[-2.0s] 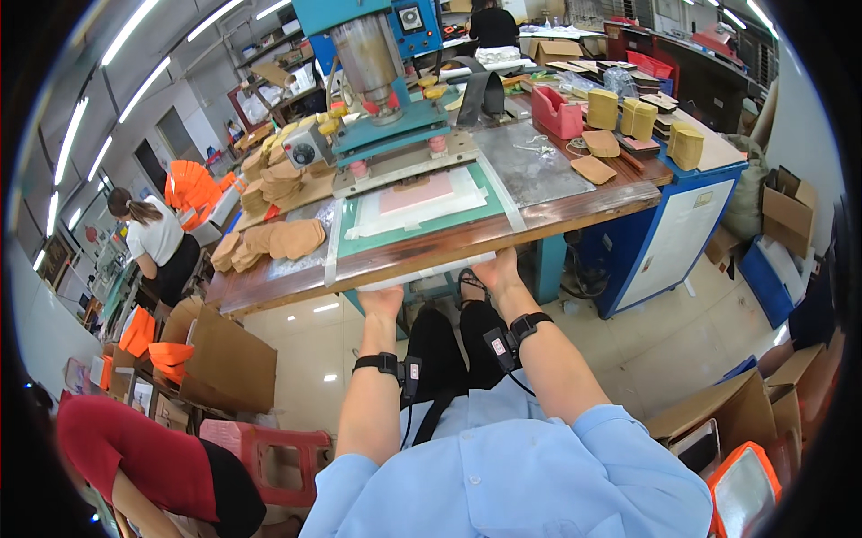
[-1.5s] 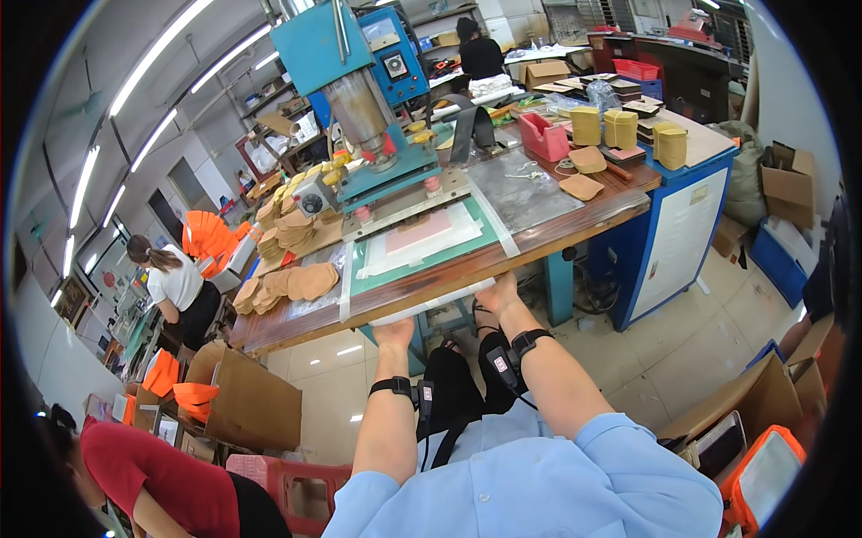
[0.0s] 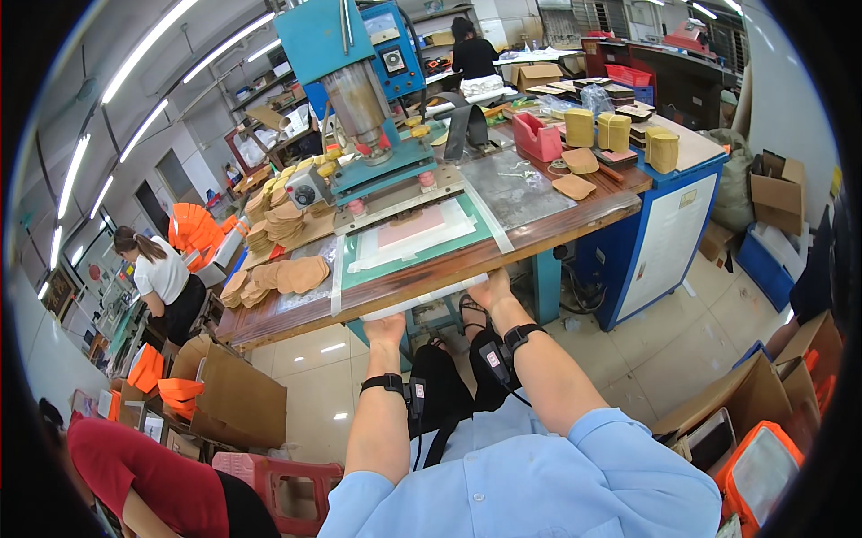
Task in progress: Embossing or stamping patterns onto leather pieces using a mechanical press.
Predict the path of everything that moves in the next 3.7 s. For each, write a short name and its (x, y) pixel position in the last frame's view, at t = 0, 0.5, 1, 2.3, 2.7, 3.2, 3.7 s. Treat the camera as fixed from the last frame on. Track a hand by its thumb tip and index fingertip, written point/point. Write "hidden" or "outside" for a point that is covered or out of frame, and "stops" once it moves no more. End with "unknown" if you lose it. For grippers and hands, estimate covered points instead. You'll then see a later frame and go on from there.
tan leather piece: (407, 218) (407, 218) (407, 218) (407, 218) (407, 218) (406, 220) (370, 249)
left hand: (365, 302)/(374, 285) (364, 304)/(372, 286) (364, 304)/(372, 287) (369, 311)/(380, 297) (397, 289)/(414, 297) (385, 258)/(396, 260) (361, 255)/(361, 250)
right hand: (491, 254)/(475, 247) (491, 256)/(475, 248) (491, 257)/(474, 248) (496, 267)/(479, 267) (451, 265)/(445, 271) (405, 243)/(409, 224) (404, 282)/(391, 258)

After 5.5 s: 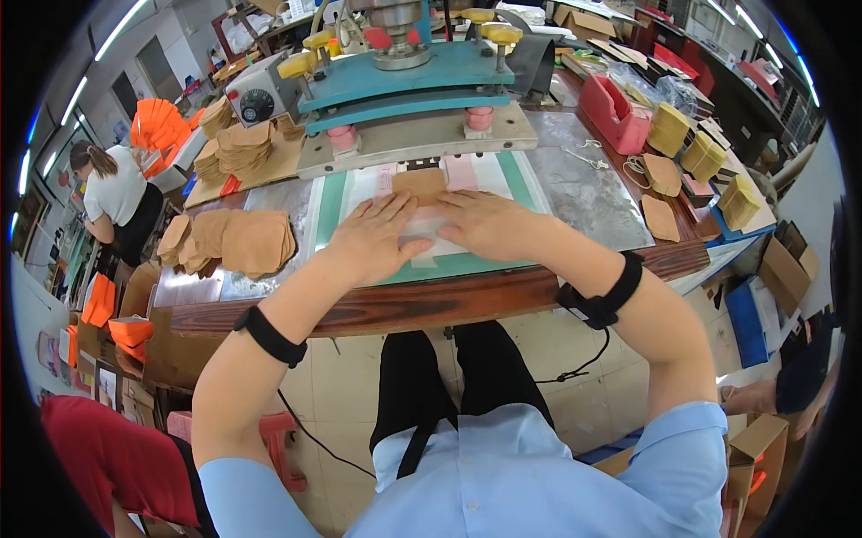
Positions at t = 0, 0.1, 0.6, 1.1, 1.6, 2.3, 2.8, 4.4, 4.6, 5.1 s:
left hand: (428, 245)/(410, 198) (429, 232)/(406, 188) (432, 228)/(411, 183) (427, 225)/(408, 188) (422, 217)/(403, 191) (436, 321)/(417, 309) (362, 291)/(386, 286) (411, 214)/(408, 191) (412, 216)/(409, 193) (440, 389)/(445, 370)
right hand: (449, 237)/(446, 210) (440, 222)/(440, 197) (451, 212)/(448, 193) (454, 207)/(447, 190) (474, 201)/(447, 187) (516, 257)/(487, 240) (527, 256)/(513, 254) (448, 209)/(443, 191) (450, 211)/(447, 194) (504, 353)/(474, 342)

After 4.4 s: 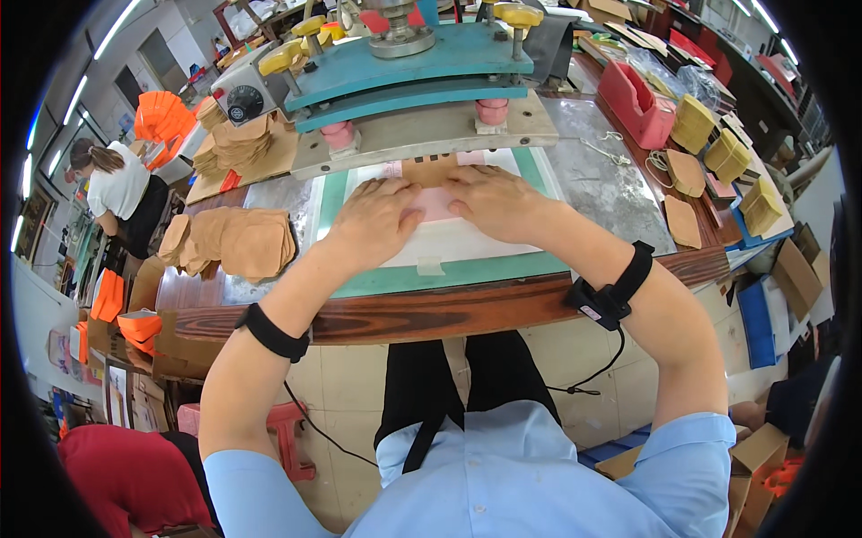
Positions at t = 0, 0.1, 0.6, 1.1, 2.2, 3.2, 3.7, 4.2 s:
left hand: (418, 213)/(415, 186) (419, 215)/(416, 189) (446, 403)/(452, 383) (346, 289)/(364, 269) (333, 272)/(346, 248) (341, 276)/(353, 252) stops
right hand: (458, 207)/(453, 186) (461, 208)/(457, 188) (514, 372)/(483, 357) (545, 254)/(525, 240) (533, 252)/(512, 230) (535, 249)/(517, 228) stops

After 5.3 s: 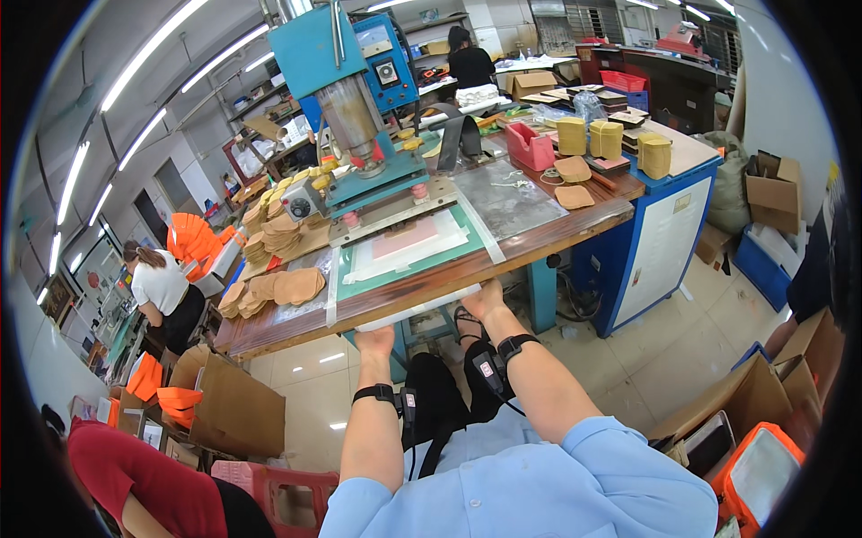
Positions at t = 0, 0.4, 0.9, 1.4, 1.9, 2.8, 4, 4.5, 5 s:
tan leather piece: (400, 229) (400, 229) (400, 229) (400, 229) (399, 227) (569, 196) stops
tan leather piece: (299, 285) (299, 285) (299, 285) (299, 285) (299, 285) (299, 285) (414, 245) (411, 242) (406, 232)
left hand: (356, 315)/(363, 298) (357, 315)/(364, 298) (361, 319)/(369, 304) (398, 305)/(409, 311) (383, 275)/(392, 277) (297, 268)/(292, 263) (424, 279)/(415, 258) (430, 282)/(411, 256) (409, 260)/(395, 241)
right hand: (484, 268)/(470, 259) (485, 268)/(470, 259) (492, 271)/(474, 266) (431, 273)/(427, 276) (403, 250)/(402, 234) (566, 203)/(577, 201) (449, 252)/(441, 246) (444, 248)/(435, 244) (425, 254)/(422, 235)

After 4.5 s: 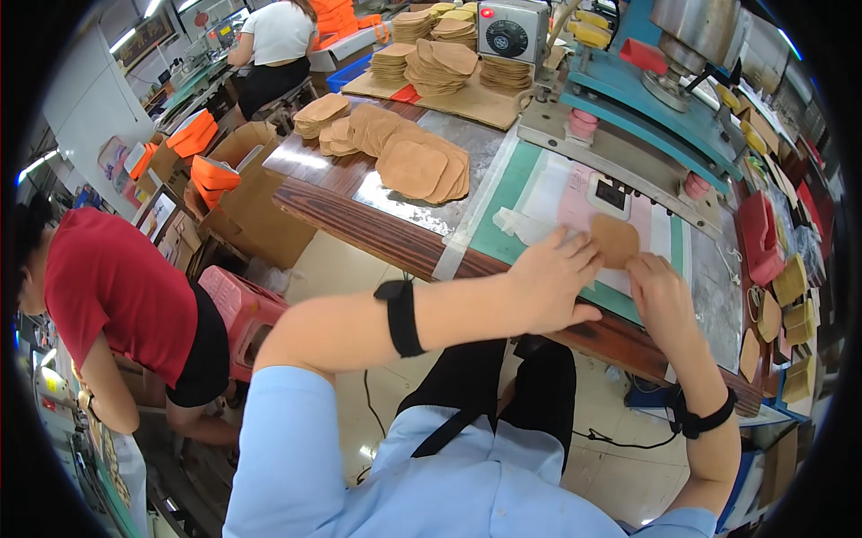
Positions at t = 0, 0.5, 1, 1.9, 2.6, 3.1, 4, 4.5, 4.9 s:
tan leather piece: (614, 241) (605, 201) (602, 195) stops
left hand: (593, 311)/(598, 254) (589, 251)/(586, 199) (587, 237)/(583, 192) (589, 232)/(584, 195) (587, 225)/(585, 205) (585, 251)/(591, 219) (478, 248)/(503, 239) (479, 239)/(502, 227) (476, 235)/(500, 223)
right hand: (636, 282)/(633, 267) (612, 263)/(620, 226) unknown

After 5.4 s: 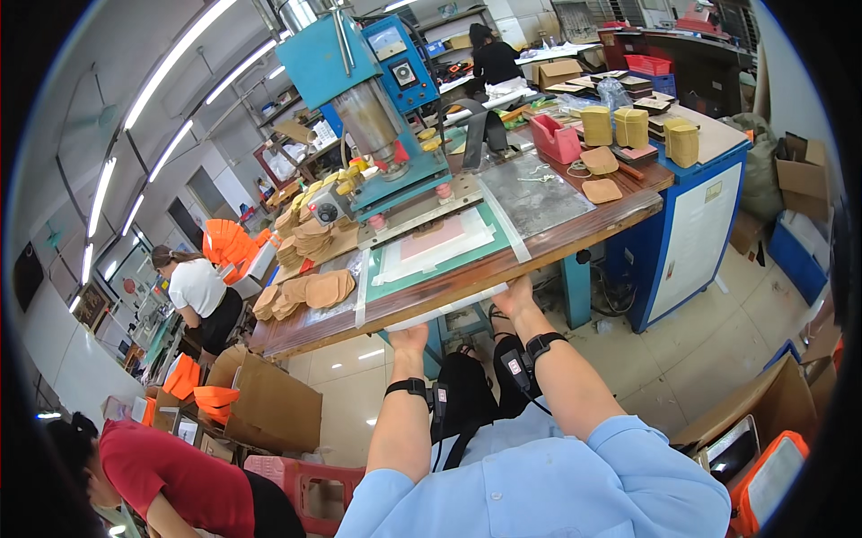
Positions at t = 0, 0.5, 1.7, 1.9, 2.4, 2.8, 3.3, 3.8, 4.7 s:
right hand: (519, 259)/(499, 251) (518, 260)/(500, 252) (519, 259)/(502, 252) (519, 259)/(503, 252) (517, 260)/(501, 252) (517, 259)/(499, 252) (515, 262)/(500, 253) (520, 264)/(503, 261) (437, 250)/(435, 238)

